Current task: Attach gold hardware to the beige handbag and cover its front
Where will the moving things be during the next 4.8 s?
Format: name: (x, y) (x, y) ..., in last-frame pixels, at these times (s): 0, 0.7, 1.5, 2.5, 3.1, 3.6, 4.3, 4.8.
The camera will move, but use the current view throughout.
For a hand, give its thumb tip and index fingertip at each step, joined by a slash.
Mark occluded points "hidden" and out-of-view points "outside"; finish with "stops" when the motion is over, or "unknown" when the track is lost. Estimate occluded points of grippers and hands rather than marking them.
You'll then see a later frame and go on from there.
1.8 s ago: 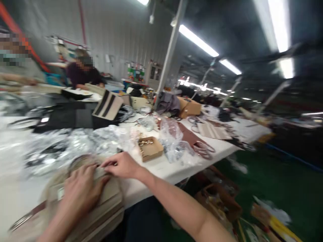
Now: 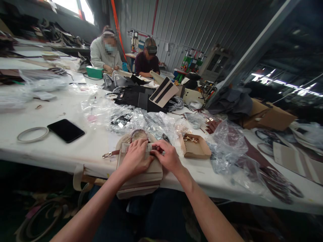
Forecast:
dark metal hand tool: (166, 139) (166, 139) (167, 136) (186, 146) (157, 140) (158, 140) (155, 139) (156, 139)
left hand: (152, 155)/(151, 143) (151, 155)/(151, 143) (151, 155)/(150, 142) (151, 154)/(148, 144) (151, 154)/(149, 145) (147, 147)/(148, 143) stops
right hand: (152, 150)/(151, 147) (152, 150)/(151, 149) (165, 136)/(164, 134) (181, 130)/(182, 143) (155, 125)/(157, 141) (157, 124)/(160, 137) (151, 124)/(155, 140) (151, 124)/(156, 140)

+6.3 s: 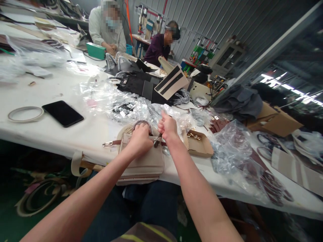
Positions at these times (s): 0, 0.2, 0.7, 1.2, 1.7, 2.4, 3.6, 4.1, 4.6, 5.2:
dark metal hand tool: (159, 136) (159, 137) (160, 134) (160, 129) (157, 130) (159, 133) hidden hidden (171, 122) (171, 123)
right hand: (161, 109)/(165, 120) (160, 108)/(165, 120) (157, 112)/(161, 130) (157, 98)/(164, 116) (149, 113)/(157, 129) (154, 112)/(161, 131) unknown

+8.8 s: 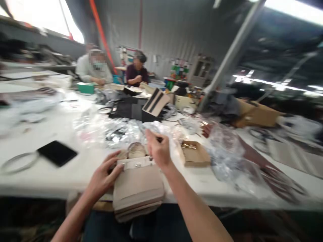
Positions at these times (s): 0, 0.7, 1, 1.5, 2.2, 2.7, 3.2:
beige handbag: (138, 184) (125, 188) (123, 189) (125, 190) (125, 190) (125, 192) (126, 194)
dark metal hand tool: (158, 141) (115, 158) (113, 158) (115, 157) (120, 157) (115, 156) (118, 151)
left hand: (127, 163)/(127, 161) (117, 166)/(121, 168) (117, 166)/(121, 165) (117, 169)/(121, 163) (116, 169)/(121, 164) (116, 166)/(119, 168) (116, 166)/(120, 167)
right hand: (148, 128)/(151, 145) (113, 138)/(122, 155) (110, 141)/(120, 157) (115, 133)/(126, 151) (118, 131)/(126, 143) (117, 134)/(125, 153) (115, 127)/(126, 143)

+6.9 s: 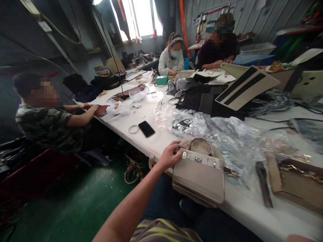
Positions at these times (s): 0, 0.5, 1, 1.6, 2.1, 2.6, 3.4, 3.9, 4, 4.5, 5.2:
beige handbag: (199, 175) (198, 174) (199, 163) (195, 170) stops
left hand: (182, 152)/(185, 150) (183, 151)/(186, 150) (184, 148)/(186, 149) (182, 150)/(185, 149) (183, 150)/(185, 148) (183, 150)/(185, 149) (182, 151)/(185, 149) (168, 144)/(168, 143) (153, 141)/(153, 141) (154, 156)/(154, 158) (155, 162)/(155, 165)

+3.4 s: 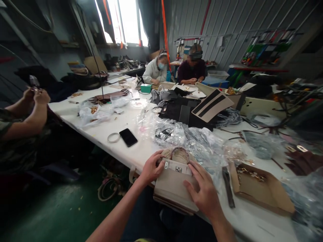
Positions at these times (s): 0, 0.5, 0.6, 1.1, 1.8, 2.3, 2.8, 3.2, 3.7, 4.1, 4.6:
long beige tape strip: (132, 174) (132, 173) (132, 173) (132, 172) (132, 174) (130, 173) (138, 168) (165, 180) (169, 192) (175, 185) (177, 166)
left hand: (164, 161)/(167, 159) (151, 155)/(151, 155) (136, 153)/(135, 153) (136, 169)/(136, 170) (137, 176)/(136, 178) (134, 174)/(137, 176) (140, 173)/(138, 182) (164, 186)/(157, 196) (170, 196)/(176, 179) (174, 192)/(164, 204) (175, 163)/(166, 171)
right hand: (187, 180)/(189, 164) (188, 180)/(190, 166) (188, 180)/(190, 166) (188, 179)/(190, 166) (188, 179)/(190, 166) (188, 179)/(190, 166) (191, 179)/(193, 167) (173, 180)/(173, 173) (179, 193)/(173, 192) (187, 186)/(186, 192) (185, 168)/(184, 174)

